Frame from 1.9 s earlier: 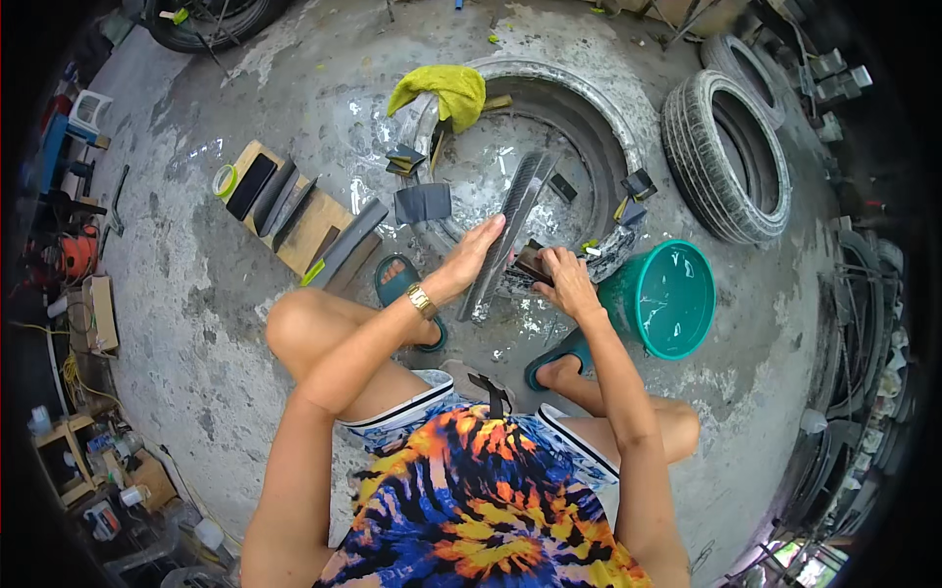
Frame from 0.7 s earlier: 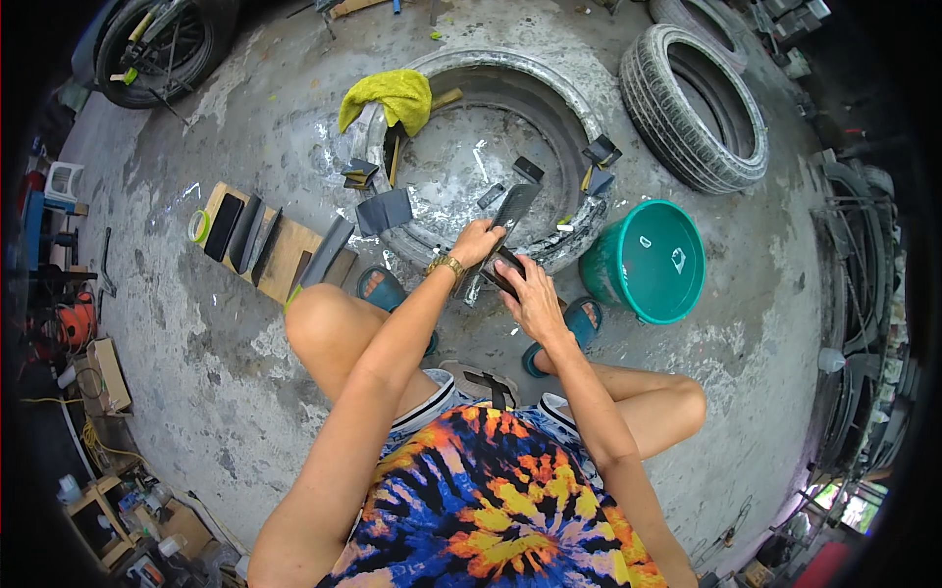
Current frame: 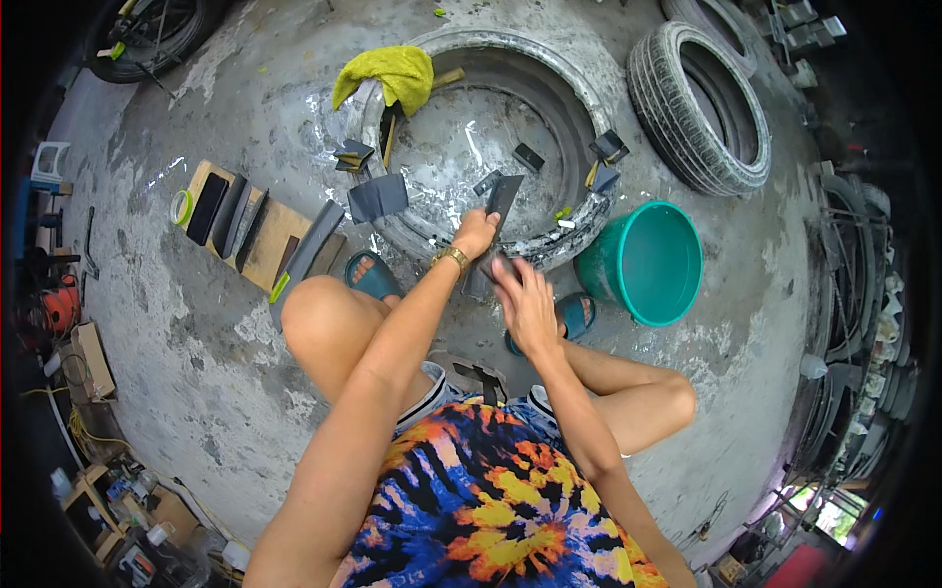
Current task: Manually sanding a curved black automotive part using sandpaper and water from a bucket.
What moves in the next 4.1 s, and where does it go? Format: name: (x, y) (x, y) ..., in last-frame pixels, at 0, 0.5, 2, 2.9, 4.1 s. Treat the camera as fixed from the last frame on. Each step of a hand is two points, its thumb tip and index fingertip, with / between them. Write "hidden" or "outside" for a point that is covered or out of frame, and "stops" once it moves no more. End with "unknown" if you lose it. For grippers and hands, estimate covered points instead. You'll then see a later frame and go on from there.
dark sandpaper-wrapped sanding block: (502, 273) (506, 265) (505, 304) (506, 282) (506, 261)
left hand: (497, 213)/(489, 218) (502, 212)/(494, 219) (498, 213)/(491, 202) (503, 209)/(496, 198) (495, 207)/(488, 196)
right hand: (501, 297)/(498, 268) (503, 285)/(503, 253) (504, 309)/(500, 281) (507, 301)/(499, 274) (505, 279)/(508, 251)

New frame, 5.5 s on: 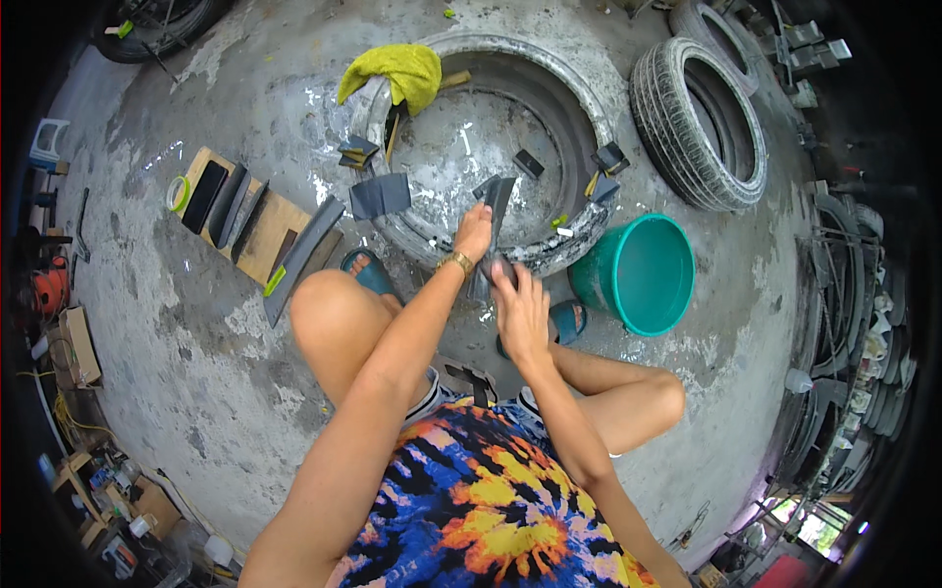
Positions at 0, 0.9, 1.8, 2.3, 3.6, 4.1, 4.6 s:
dark sandpaper-wrapped sanding block: (500, 273) (501, 267) (497, 287) (503, 261) (656, 267) (649, 285) (482, 319)
left hand: (488, 206)/(488, 206) (484, 205)/(488, 211) (484, 204)/(485, 205) (489, 204)/(488, 205) (490, 207)/(494, 208) (497, 226)/(488, 219) (504, 234)/(500, 222)
right hand: (497, 295)/(498, 263) (498, 292)/(499, 260) (495, 307)/(493, 276) (500, 282)/(502, 248) (650, 269)/(660, 260) (645, 301)/(650, 282) (478, 336)/(479, 306)

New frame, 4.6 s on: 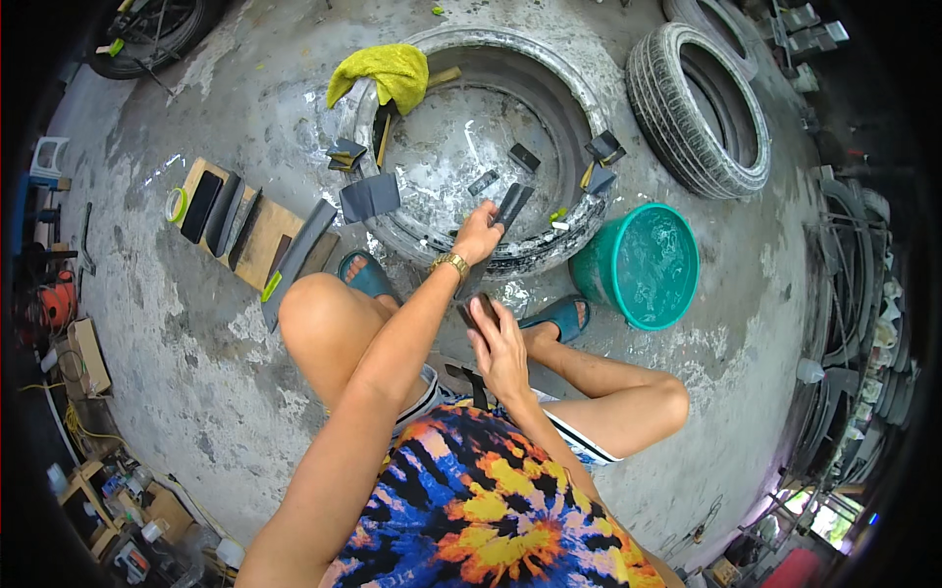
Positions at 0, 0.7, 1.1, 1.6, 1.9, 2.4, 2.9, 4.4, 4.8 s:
dark sandpaper-wrapped sanding block: (478, 313) (498, 254) (490, 295) (494, 266) (496, 273) (493, 265) (484, 297) (485, 302) (494, 268)
left hand: (502, 226)/(497, 215) (491, 210)/(484, 196) (490, 216)/(485, 206) (491, 210)/(485, 198) stops
right hand: (475, 331)/(474, 301) (493, 273)/(499, 240) (485, 311)/(488, 279) (489, 285)/(493, 253) (489, 298)/(494, 265) (488, 284)/(496, 252) (481, 313)/(482, 284) (481, 319)/(482, 287) (488, 286)/(493, 254)

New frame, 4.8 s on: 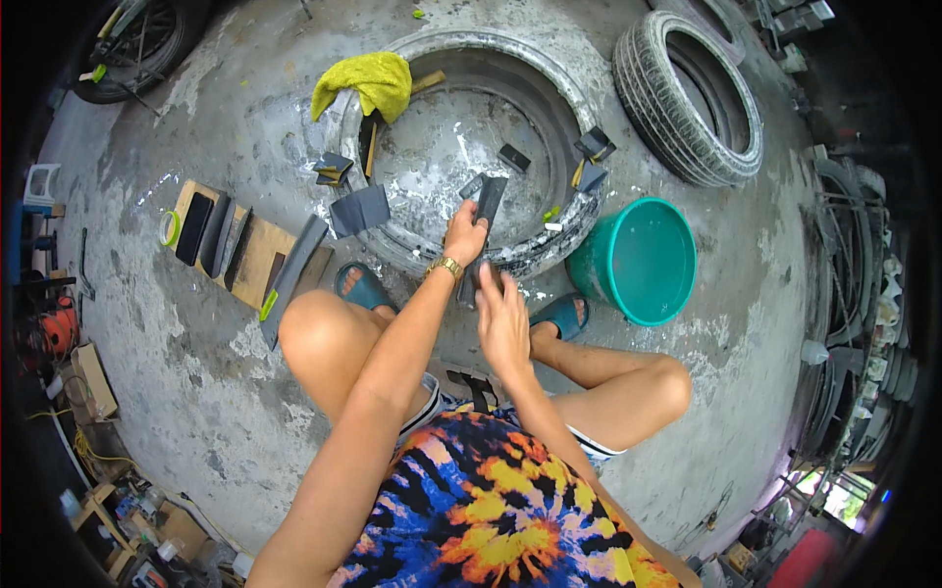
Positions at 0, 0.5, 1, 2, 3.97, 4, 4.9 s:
dark sandpaper-wrapped sanding block: (489, 279) (483, 295) (488, 262) (481, 285) (488, 284) (486, 286) (482, 301)
right hand: (483, 297)/(487, 265) (477, 313)/(481, 281) (483, 284)/(486, 253) (476, 304)/(477, 275) (477, 308)/(483, 277) (477, 305)/(483, 274) (471, 319)/(477, 289)

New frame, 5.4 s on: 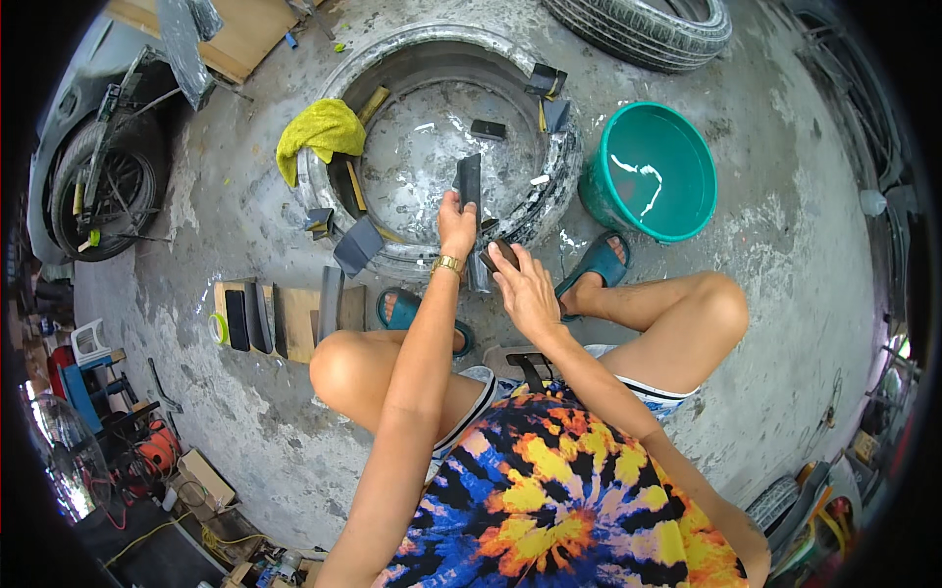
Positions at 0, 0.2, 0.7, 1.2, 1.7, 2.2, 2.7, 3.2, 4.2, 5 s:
dark sandpaper-wrapped sanding block: (500, 257) (496, 280) (499, 287) (494, 251) (496, 288) (497, 275) (524, 310) (544, 238) (631, 200) (492, 298)
right hand: (502, 283)/(496, 252) (496, 301)/(488, 270) (498, 307)/(491, 276) (494, 276)/(488, 244) (493, 301)/(485, 271) (493, 295)/(486, 264) (539, 324)/(507, 282) (553, 260)/(543, 208) (623, 221)/(622, 189) (492, 314)/(487, 289)

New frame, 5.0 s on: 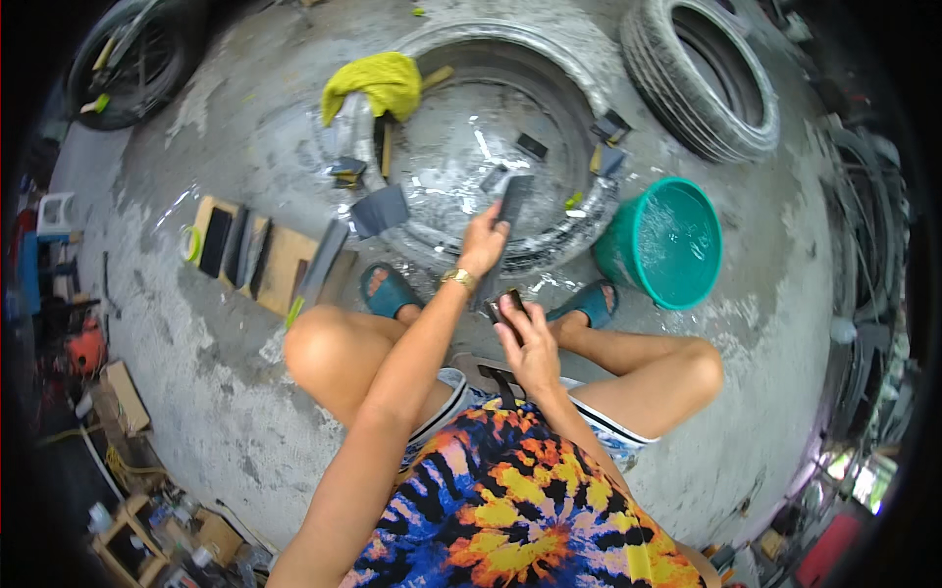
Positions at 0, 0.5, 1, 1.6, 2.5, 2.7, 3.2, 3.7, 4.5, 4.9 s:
long curved black automotive trim piece: (502, 241) (507, 223) (519, 218) (530, 220) (528, 221) (525, 222) (518, 219) (521, 222) (519, 216) (507, 218)
dark sandpaper-wrapped sanding block: (508, 312) (516, 276) (526, 264) (535, 271) (534, 287) (529, 298) (526, 274) (524, 305) (526, 269) (516, 286)
left hand: (505, 226)/(502, 203) (506, 218)/(500, 194) (517, 213)/(518, 190) (526, 215)/(523, 193) (525, 213)/(519, 191) (521, 215)/(518, 191) (515, 213)/(511, 189) (521, 216)/(516, 192) (517, 215)/(513, 192) (506, 213)/(500, 189)
right hand: (502, 326)/(506, 302) (515, 277)/(517, 251) (520, 270)/(526, 245) (529, 275)/(533, 248) (529, 293)/(531, 268) (525, 304)/(527, 279) (524, 278)/(527, 252) (522, 311)/(525, 285) (522, 279)/(528, 253) (510, 292)/(515, 263)

